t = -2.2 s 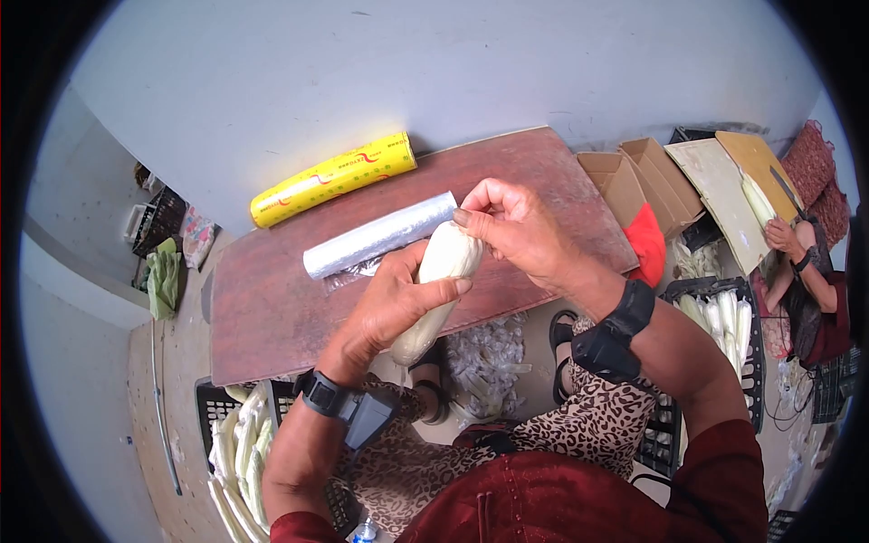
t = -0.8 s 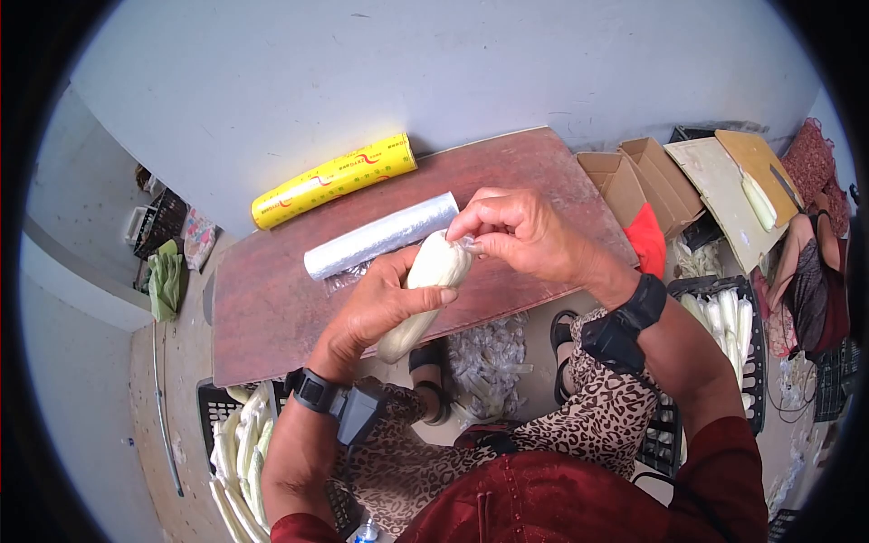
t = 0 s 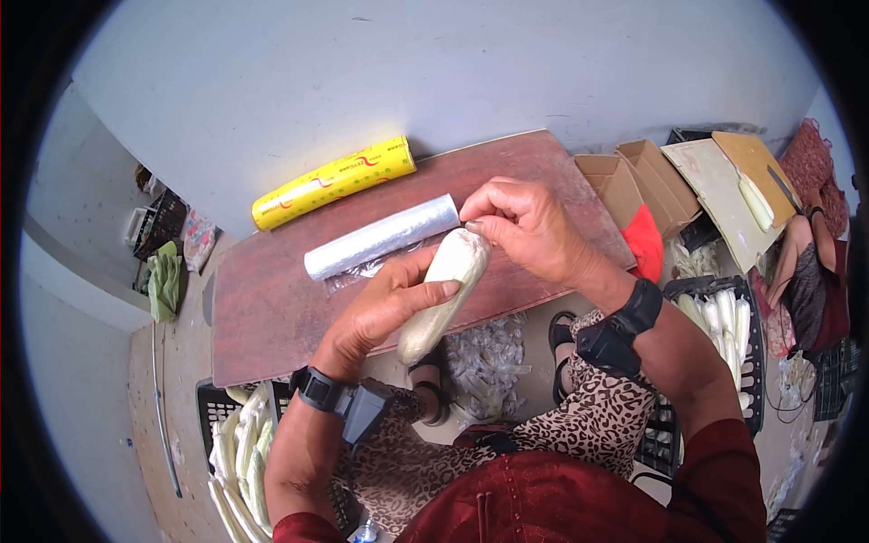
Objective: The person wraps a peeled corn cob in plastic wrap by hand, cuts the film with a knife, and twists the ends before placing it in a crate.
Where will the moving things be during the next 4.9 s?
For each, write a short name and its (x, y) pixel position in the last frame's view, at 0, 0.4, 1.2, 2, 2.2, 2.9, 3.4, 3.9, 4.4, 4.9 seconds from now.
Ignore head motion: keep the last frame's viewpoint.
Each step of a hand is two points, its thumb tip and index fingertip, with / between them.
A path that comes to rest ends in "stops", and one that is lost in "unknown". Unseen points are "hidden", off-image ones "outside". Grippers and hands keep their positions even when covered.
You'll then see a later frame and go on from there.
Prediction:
peeled corn cob: (443, 291) (438, 280) (448, 265) (460, 293) (456, 290) (453, 288) (455, 290) (457, 292) (459, 293) (482, 229)
left hand: (459, 286)/(466, 263) (460, 282)/(454, 244) (461, 280)/(452, 228) (437, 225)/(465, 225) (437, 234)/(464, 238) (429, 226)/(460, 229) (435, 224)/(464, 227) (426, 222)/(457, 223) (415, 212)/(460, 218) (419, 229)/(467, 256)
right hand: (474, 222)/(473, 219) (474, 214)/(487, 227) (459, 221)/(442, 223) (461, 210)/(426, 231) (478, 188)/(439, 216) (444, 239)/(431, 241) (444, 248)/(432, 240) (431, 281)/(426, 204) (432, 272)/(428, 218) (480, 174)/(482, 150)

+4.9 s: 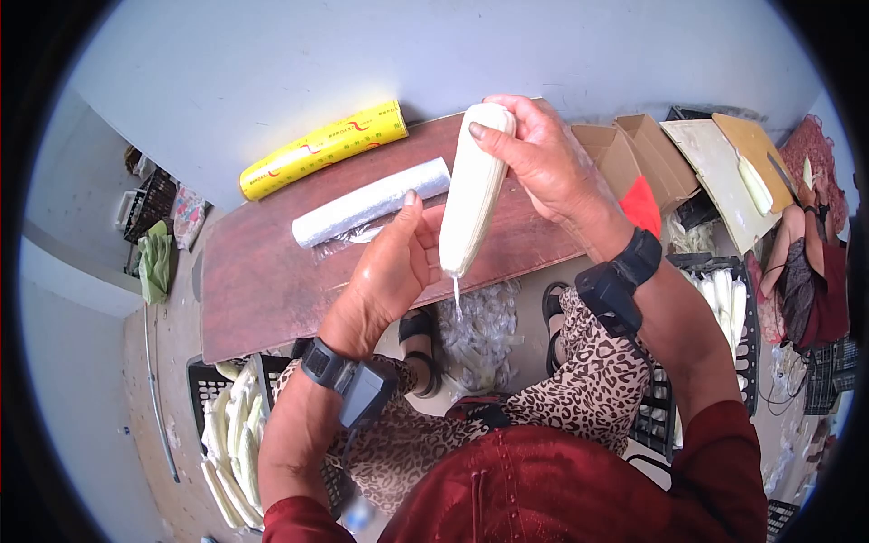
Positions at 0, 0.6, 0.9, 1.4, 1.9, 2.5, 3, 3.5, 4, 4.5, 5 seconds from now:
peeled corn cob: (475, 187) (492, 167) (490, 166) (488, 166) (487, 164) (482, 175) (483, 170) (485, 168) (481, 174) (483, 173) (487, 170)
left hand: (408, 187)/(459, 218) (457, 252)/(472, 229) (469, 249)/(470, 236) (455, 248)/(453, 221) (440, 232)/(434, 226) (449, 206)/(442, 242) (413, 191)/(431, 236) (439, 221)/(453, 234) (441, 223)/(435, 236) (436, 224)/(432, 217) (436, 230)/(441, 211)
right hand: (473, 129)/(476, 107) (516, 98)/(511, 97) (516, 99)/(508, 99) (510, 105)/(504, 106) (514, 102)/(508, 104) (494, 111)/(495, 113) (504, 109)/(499, 116) (508, 109)/(498, 119) (502, 113)/(494, 122) (502, 113)/(496, 119) (507, 110)/(501, 117)

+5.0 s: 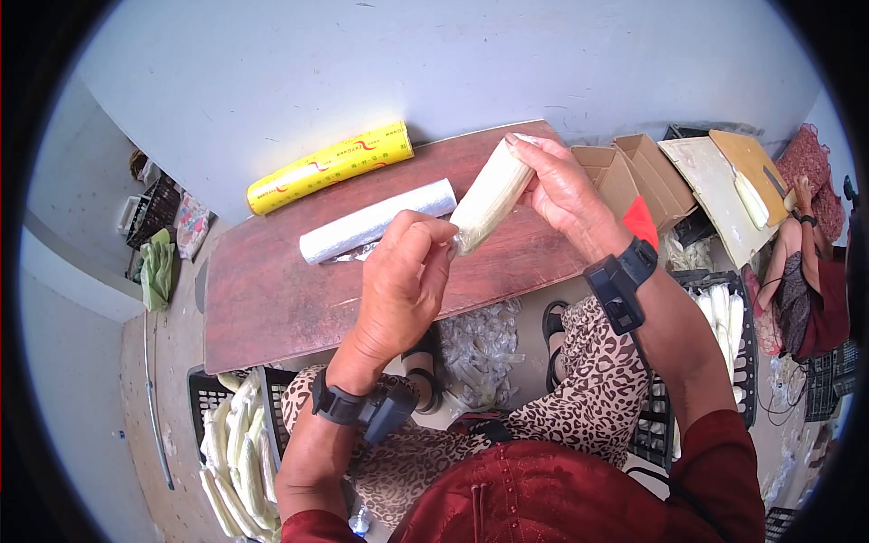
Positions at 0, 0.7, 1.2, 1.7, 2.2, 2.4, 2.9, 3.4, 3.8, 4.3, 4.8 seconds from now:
peeled corn cob: (493, 194) (494, 199) (493, 196) (486, 195) (474, 192) (478, 193) (503, 169) (732, 223) (741, 309) (719, 311) (718, 308)
left hand: (445, 251)/(452, 233) (450, 257)/(455, 242) (453, 253)/(447, 247) (439, 235)/(443, 251) (422, 223)/(457, 222) (430, 223)/(461, 234) (442, 199)/(471, 196) (475, 262)/(481, 253) (462, 243)/(468, 244) (467, 248)/(470, 250) (468, 275)/(468, 272)
right hand: (512, 135)/(506, 142) (511, 140)/(506, 143) (511, 136)/(506, 140) (506, 136)/(505, 140) (501, 136)/(500, 139) (483, 140)/(502, 148) (521, 120)/(536, 120) (738, 187)/(741, 175) (732, 310)/(739, 278) (714, 313)/(720, 283) (715, 308)/(723, 295)

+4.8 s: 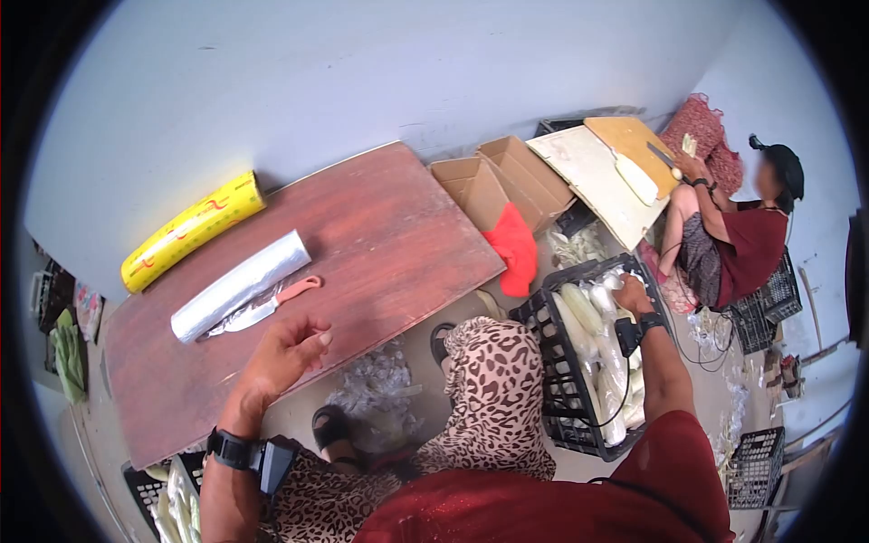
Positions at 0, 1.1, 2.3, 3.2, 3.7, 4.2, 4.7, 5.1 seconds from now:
peeled corn cob: (635, 181) (635, 181) (631, 186) (399, 280) (250, 371) (181, 344) (176, 343) (191, 332)
knife with orange handle: (270, 303) (270, 303) (270, 303) (270, 303) (270, 303) (274, 302) (285, 313) (303, 336)
left hand: (327, 337)/(328, 332) (373, 348)/(357, 337) (373, 345)/(354, 338) (300, 271)/(313, 286) (251, 409)/(256, 362) (169, 345)/(183, 340) (169, 336)/(180, 335) (194, 344)/(190, 333)
right hand: (615, 292)/(620, 278) (636, 191)/(658, 179) (636, 200)/(648, 201) (435, 280)/(425, 235) (251, 389)/(226, 341) (314, 292)/(309, 277) (317, 288)/(316, 286) (330, 302)/(323, 296)

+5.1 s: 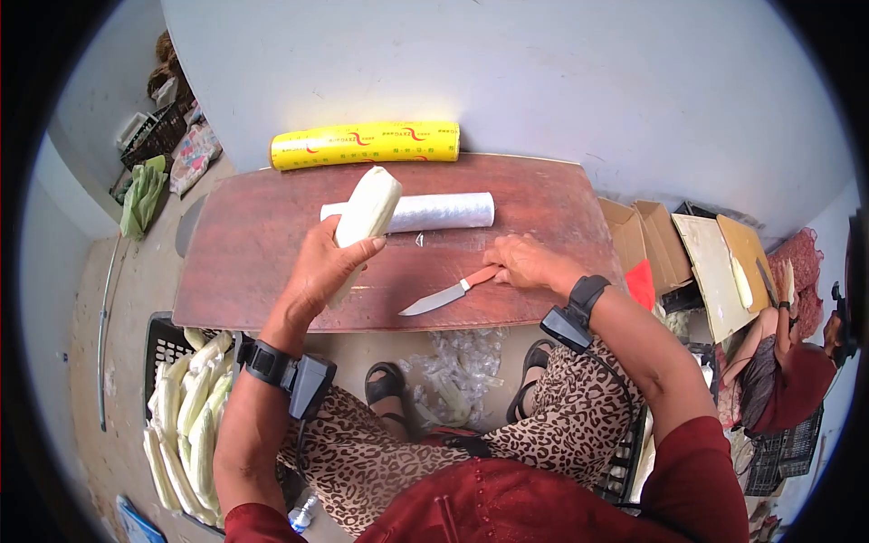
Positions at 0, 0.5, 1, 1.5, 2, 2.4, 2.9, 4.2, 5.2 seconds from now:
peeled corn cob: (363, 228) (407, 207) (430, 235) (432, 242) (429, 250) (431, 254) (435, 252) (430, 237) (427, 238)
left hand: (381, 239)/(366, 228) (410, 244)/(399, 201) (427, 259)/(427, 217) (428, 264)/(431, 223) (430, 274)/(428, 237) (434, 274)/(432, 243) (436, 276)/(437, 237) (359, 238)/(362, 242) (341, 245)/(339, 252)
right hand: (499, 269)/(493, 262) (484, 249)/(472, 237) (491, 279)/(463, 252) (492, 278)/(466, 259) (489, 284)/(465, 262) (482, 237)/(477, 234) (464, 222)/(463, 200) (467, 252)/(453, 219) (463, 249)/(449, 219)

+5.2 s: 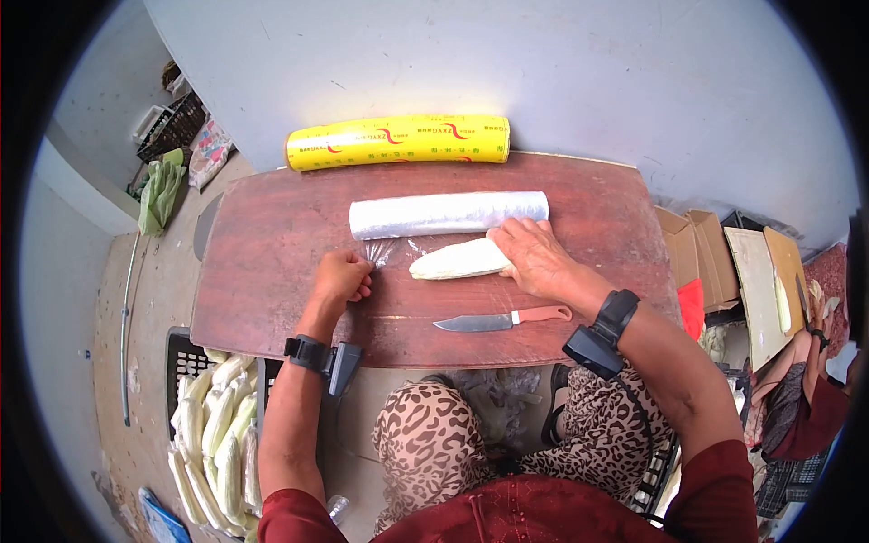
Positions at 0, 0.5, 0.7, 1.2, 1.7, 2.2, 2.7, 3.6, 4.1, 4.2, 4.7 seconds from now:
peeled corn cob: (468, 259) (465, 252) (466, 250) (465, 243) (469, 259) (478, 282) (469, 250) (462, 249) (460, 241) stops
left hand: (370, 263)/(368, 270) (365, 261)/(363, 268) (361, 259)/(360, 267) (359, 260)/(358, 266) (361, 270)/(361, 276) (361, 272)/(362, 278) (362, 271)/(362, 278) (355, 267)/(358, 275) (353, 233)/(364, 233) (351, 231)/(362, 232) (365, 235)/(356, 233)
right hand: (509, 272)/(494, 237) (503, 267)/(487, 237) (506, 257)/(488, 231) (501, 252)/(486, 228) (512, 270)/(497, 241) (521, 283)/(503, 258) (507, 270)/(501, 240) (498, 274)/(485, 230) (487, 280)/(483, 225) (485, 268)/(481, 226) (488, 257)/(475, 222)

